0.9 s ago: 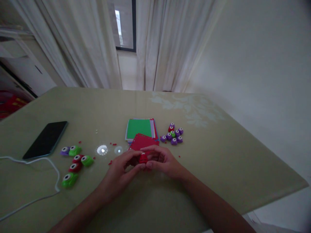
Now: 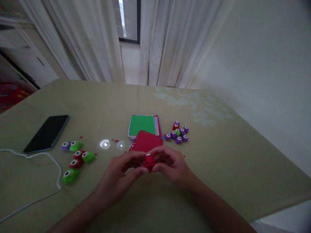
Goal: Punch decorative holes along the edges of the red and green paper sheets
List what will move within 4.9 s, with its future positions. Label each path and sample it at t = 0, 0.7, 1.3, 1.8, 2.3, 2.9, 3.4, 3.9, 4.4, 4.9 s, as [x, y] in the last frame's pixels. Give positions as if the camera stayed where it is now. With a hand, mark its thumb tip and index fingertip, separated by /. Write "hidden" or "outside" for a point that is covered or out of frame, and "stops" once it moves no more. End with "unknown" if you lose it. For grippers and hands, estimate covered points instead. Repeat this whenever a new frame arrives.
red paper sheet with punched edges: [146, 144] [146, 144] [146, 144] [146, 144] [146, 144] [146, 144] [140, 162] [136, 165] [132, 152] [137, 153]
red craft punch: [149, 161] [148, 159] [148, 159] [148, 159] [148, 160] [155, 153] [162, 144] [159, 153] [161, 147] [157, 151]
left hand: [147, 168]/[148, 157] [148, 163]/[148, 159] [148, 163]/[148, 158] [148, 163]/[148, 158] [149, 165]/[149, 160] [140, 153]/[140, 146] [139, 158]/[137, 150] [137, 157]/[138, 140] [134, 143]/[124, 128] [137, 144]/[127, 129]
right hand: [151, 169]/[149, 156] [150, 162]/[148, 155] [151, 161]/[149, 156] [151, 161]/[149, 156] [151, 162]/[150, 158] [156, 155]/[156, 149] [161, 151]/[166, 143] [154, 161]/[156, 151] [159, 151]/[159, 145] [156, 155]/[155, 150]

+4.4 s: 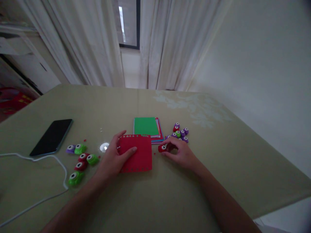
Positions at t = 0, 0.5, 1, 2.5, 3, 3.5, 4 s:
red paper sheet with punched edges: [136, 153] [140, 154] [144, 157] hidden [144, 156] stops
red craft punch: [163, 148] [159, 153] [161, 158] [162, 159] [162, 159] [162, 161] [161, 163]
left hand: [137, 145]/[127, 131] [140, 146]/[129, 131] [145, 161]/[148, 143] unknown
right hand: [161, 153]/[161, 147] [158, 156]/[157, 152] [161, 162]/[159, 156] [164, 163]/[162, 157] [164, 163]/[162, 157] [164, 165]/[162, 160] [162, 168]/[161, 162]

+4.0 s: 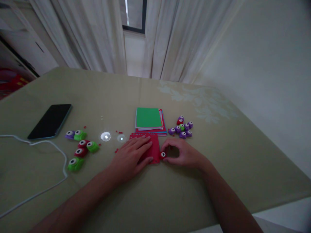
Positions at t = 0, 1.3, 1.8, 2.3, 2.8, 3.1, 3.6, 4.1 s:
right hand: [164, 160]/[163, 154] [162, 161]/[158, 155] [162, 160]/[158, 155] [162, 161]/[158, 155] [162, 159]/[160, 152] [162, 156]/[167, 155] [161, 157]/[170, 157] [160, 158]/[170, 157]

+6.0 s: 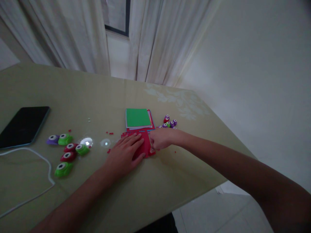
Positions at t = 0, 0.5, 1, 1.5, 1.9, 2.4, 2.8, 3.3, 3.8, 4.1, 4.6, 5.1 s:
red paper sheet with punched edges: [138, 146] [138, 146] [138, 146] [138, 146] [138, 146] [139, 152] stops
red craft punch: [152, 153] [152, 151] [152, 151] [158, 140] [159, 136] [160, 133] [159, 132] [160, 130] stops
green craft punch: [82, 149] [82, 149] [82, 149] [82, 149] [82, 149] [82, 149] [89, 146] [98, 143] [109, 139] [141, 143] [150, 148] [150, 154]
left hand: [143, 153]/[144, 140] [143, 153]/[144, 140] [143, 153]/[144, 140] [142, 154]/[144, 140] [142, 156]/[144, 141] [143, 157]/[145, 144] [95, 134]/[87, 134] [99, 141]/[103, 141] [110, 139]/[111, 134] [136, 145]/[142, 136] [144, 151]/[149, 144] [146, 154]/[150, 148]
right hand: [154, 150]/[153, 149] [153, 149]/[159, 145] [152, 155]/[151, 150] [158, 141]/[156, 139] [159, 137]/[156, 134] [160, 135]/[158, 131] [160, 133]/[159, 130] [163, 128]/[162, 127] [157, 133]/[156, 132] [144, 153]/[141, 142] [150, 154]/[144, 144] [152, 158]/[145, 144]

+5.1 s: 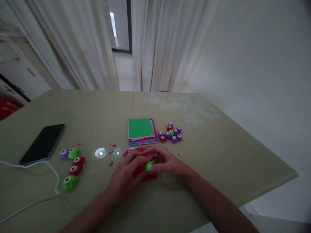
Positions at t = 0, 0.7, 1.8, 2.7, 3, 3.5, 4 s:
red paper sheet with punched edges: [140, 164] [138, 166] [133, 150] [140, 151] [139, 150] [140, 151] [140, 152]
green craft punch: [149, 167] [161, 160] [159, 152] [158, 150] [157, 149] [157, 151] [156, 154]
left hand: [146, 167]/[151, 160] [130, 161]/[131, 152] [126, 144]/[126, 146] [133, 148]/[134, 150] [133, 147]/[133, 148] [134, 148]/[134, 149] [135, 148]/[135, 151]
right hand: [150, 172]/[144, 155] [160, 158]/[159, 157] [158, 150]/[157, 150] [156, 154]/[156, 149] [156, 153]/[157, 148] [156, 155]/[156, 149] [155, 159]/[155, 153]

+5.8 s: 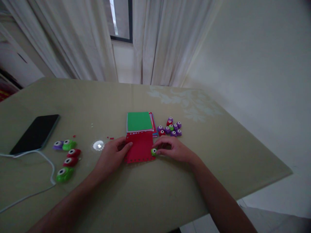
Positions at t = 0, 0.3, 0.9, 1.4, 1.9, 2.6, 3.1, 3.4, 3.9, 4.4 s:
left hand: [134, 142]/[135, 144] [135, 142]/[135, 143] [135, 142]/[136, 142] [135, 141]/[135, 139] [134, 142]/[129, 128] [144, 159]/[146, 145] stops
right hand: [155, 153]/[153, 149] [154, 149]/[155, 147] [152, 152]/[157, 148] [152, 153]/[156, 147] [152, 153]/[156, 147] [153, 153]/[155, 146] [153, 153]/[155, 146] [153, 153]/[155, 147] [153, 154]/[157, 149] [154, 154]/[159, 152]

